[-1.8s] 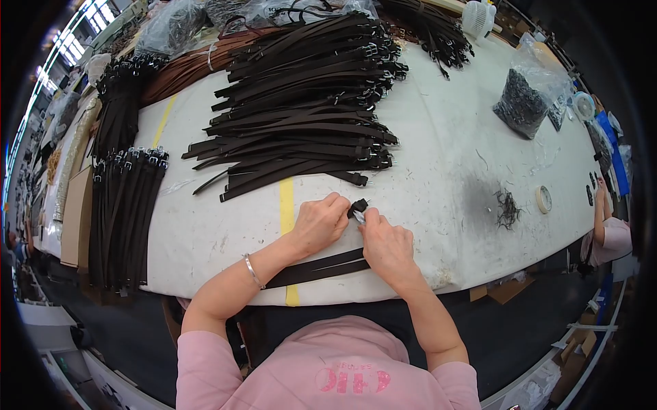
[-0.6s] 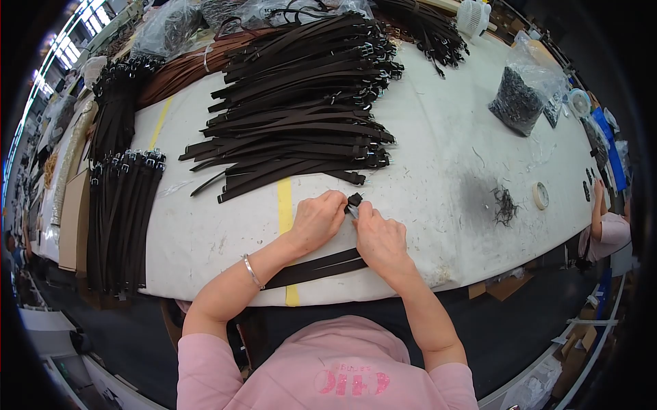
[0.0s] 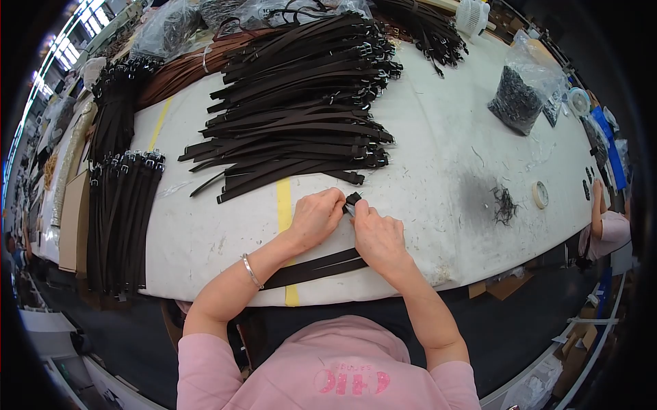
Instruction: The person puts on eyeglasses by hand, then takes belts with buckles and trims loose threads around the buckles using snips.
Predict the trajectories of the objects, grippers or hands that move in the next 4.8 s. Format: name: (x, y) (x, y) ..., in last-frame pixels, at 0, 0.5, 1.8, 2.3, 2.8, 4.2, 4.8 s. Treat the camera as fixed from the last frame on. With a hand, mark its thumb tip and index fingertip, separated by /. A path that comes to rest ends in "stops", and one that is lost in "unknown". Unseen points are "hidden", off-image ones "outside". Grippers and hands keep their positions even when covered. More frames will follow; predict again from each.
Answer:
metal thread snips: (352, 211) (355, 211) (363, 210) (363, 202) (365, 200) (378, 206) (376, 217)
dark brown buckled belt: (348, 204) (340, 211) (304, 237) (300, 241) (351, 209) (314, 241) (362, 210)
left hand: (339, 205)/(339, 202) (336, 200)/(335, 201) (332, 201)/(332, 204) (345, 209)/(341, 203) (344, 202)/(340, 200) (345, 196)/(351, 197) (352, 216)/(351, 213)
right hand: (364, 225)/(364, 216) (360, 220)/(368, 215) (366, 219)/(373, 206) (363, 211)/(363, 193) (361, 206)/(364, 194) (372, 212)/(381, 208) (376, 227)/(384, 215)

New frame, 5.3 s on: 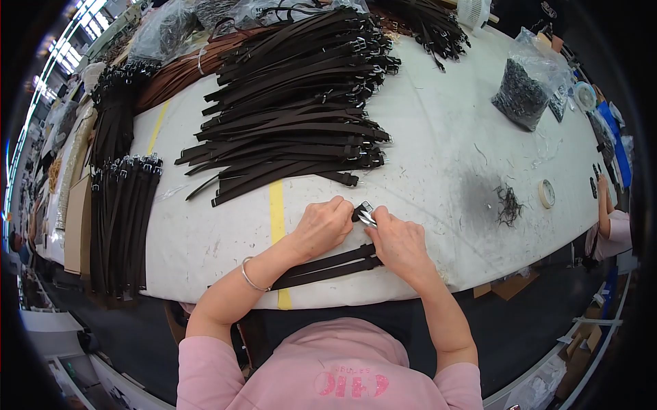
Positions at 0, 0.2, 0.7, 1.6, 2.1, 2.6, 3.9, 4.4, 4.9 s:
metal thread snips: (368, 219) (367, 218) (366, 216) (360, 227) (355, 224) (361, 221) (357, 220) stops
dark brown buckled belt: (355, 215) (355, 215) (355, 214) (347, 220) (351, 214) (301, 247) (340, 222) (344, 217) (344, 217)
left hand: (348, 215)/(348, 214) (348, 219)/(345, 216) (346, 218)/(347, 215) (336, 222)/(332, 218) (342, 220)/(338, 216) (335, 211)/(332, 213) (327, 217)/(330, 212) (325, 222)/(331, 214) (324, 223)/(330, 214)
right hand: (371, 230)/(381, 223) (369, 229)/(380, 223) (369, 225)/(378, 220) (363, 235)/(375, 228) (360, 232)/(369, 228) (365, 231)/(373, 223) (363, 229)/(373, 225) stops

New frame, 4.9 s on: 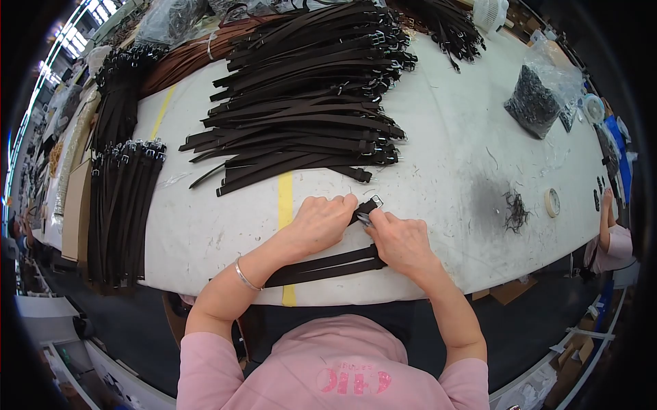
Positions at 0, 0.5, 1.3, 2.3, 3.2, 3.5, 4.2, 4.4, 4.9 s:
metal thread snips: (364, 219) (367, 220) (382, 218) (381, 185) (472, 175) (414, 188) (411, 208) (394, 217) (361, 208)
dark brown buckled belt: (356, 214) (308, 247) (310, 243) (312, 243) (299, 256) stops
dark brown buckled belt: hidden hidden hidden hidden (285, 160) (285, 132) (270, 221) (276, 221) (348, 206)
left hand: (335, 219)/(341, 210) (344, 208)/(341, 205) (338, 203)/(342, 200) (344, 210)/(348, 197) (341, 175)/(345, 167) (330, 131)/(334, 126) (333, 220)/(335, 205) (347, 219)/(351, 190) (349, 195)/(346, 194)
right hand: (370, 230)/(380, 224) (369, 228)/(381, 223) (382, 225)/(390, 219) (377, 193)/(393, 192) (466, 177)/(468, 174) (420, 197)/(421, 188) (408, 213)/(410, 201) (389, 221)/(397, 209) (364, 219)/(376, 213)

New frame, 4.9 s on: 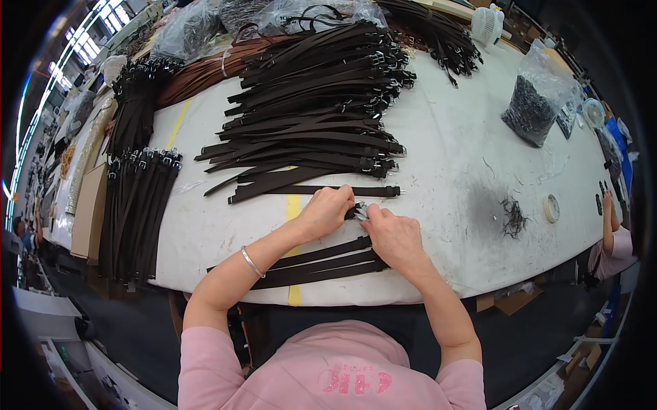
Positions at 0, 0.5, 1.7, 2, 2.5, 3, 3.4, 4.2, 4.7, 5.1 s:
metal thread snips: (362, 214) (360, 209) (355, 215) (352, 218) (351, 216) (351, 213) (349, 216) (356, 210) (381, 218) (383, 213)
dark brown buckled belt: (350, 213) (353, 211) (345, 211) (346, 211) (345, 211) (345, 210) (346, 208) (296, 241) (340, 235) (306, 242)
left hand: (351, 202)/(348, 202) (353, 202)/(349, 199) (338, 212)/(335, 209) (337, 214)/(334, 210) (337, 210)/(335, 210) (337, 208)/(333, 208) (338, 206)/(334, 208) (315, 187)/(313, 196) (330, 222)/(328, 218) (345, 203)/(349, 198)
right hand: (365, 224)/(376, 219) (364, 218)/(372, 213) (358, 223)/(366, 221) (354, 226)/(366, 222) (354, 225)/(363, 220) (356, 223)/(363, 218) (353, 224)/(364, 219) (367, 216)/(358, 200) (375, 225)/(382, 217) (378, 218)/(378, 210)

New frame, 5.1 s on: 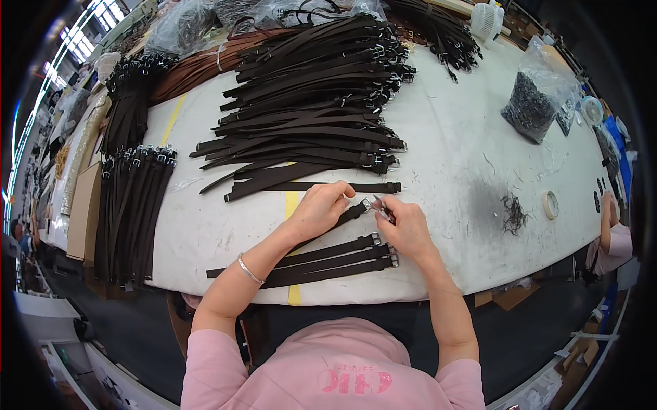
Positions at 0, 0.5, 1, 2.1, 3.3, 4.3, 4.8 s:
metal thread snips: (384, 210) (372, 223) (366, 214) (360, 207) (358, 217) (354, 215) (352, 216)
dark brown buckled belt: (306, 241) (297, 240) (351, 209) (350, 207) stops
left hand: (346, 200)/(350, 195) (340, 196)/(348, 193) (346, 204)/(345, 203) (344, 204)/(345, 201) (337, 214)/(334, 214) (339, 209)/(334, 210) (338, 207)/(335, 209)
right hand: (379, 216)/(379, 207) (374, 232)/(355, 206) (367, 223)/(379, 216) (362, 218)/(372, 210) (359, 227)/(372, 221) (359, 225)/(367, 220) (356, 226)/(365, 220)

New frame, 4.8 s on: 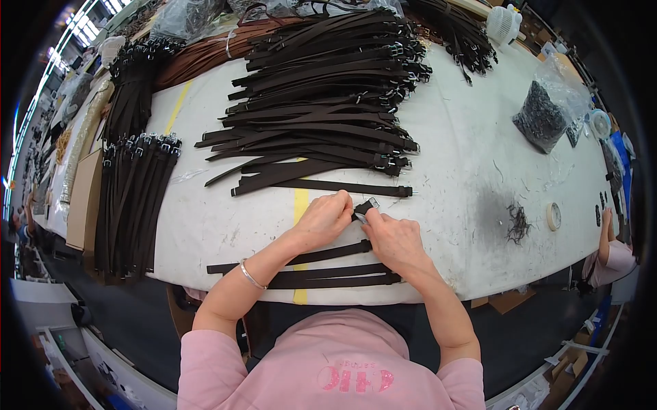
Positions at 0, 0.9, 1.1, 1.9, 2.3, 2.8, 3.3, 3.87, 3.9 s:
metal thread snips: (362, 218) (364, 216) (366, 219) (368, 220) (363, 219) (367, 218) (429, 220) (373, 201) (369, 199)
dark brown buckled belt: (357, 211) (360, 210) (353, 217) (350, 217) (352, 215) (352, 216) (308, 244) stops
dark brown buckled belt: (328, 186) (328, 186) (328, 186) (328, 186) (328, 186) (328, 186) (328, 186) (342, 187) (343, 188)
left hand: (349, 208)/(345, 210) (353, 210)/(350, 206) (350, 205)/(345, 205) (344, 206)/(343, 208) (341, 217)/(340, 215) (339, 217)/(338, 215) (392, 198)/(399, 190) (336, 194)/(340, 184) (337, 194)/(339, 185)
right hand: (366, 228)/(375, 223) (368, 228)/(377, 224) (369, 228)/(378, 223) (370, 229)/(379, 223) (366, 229)/(376, 225) (368, 225)/(378, 216) (413, 204)/(414, 205) (377, 207)/(381, 200) (374, 205)/(380, 199)

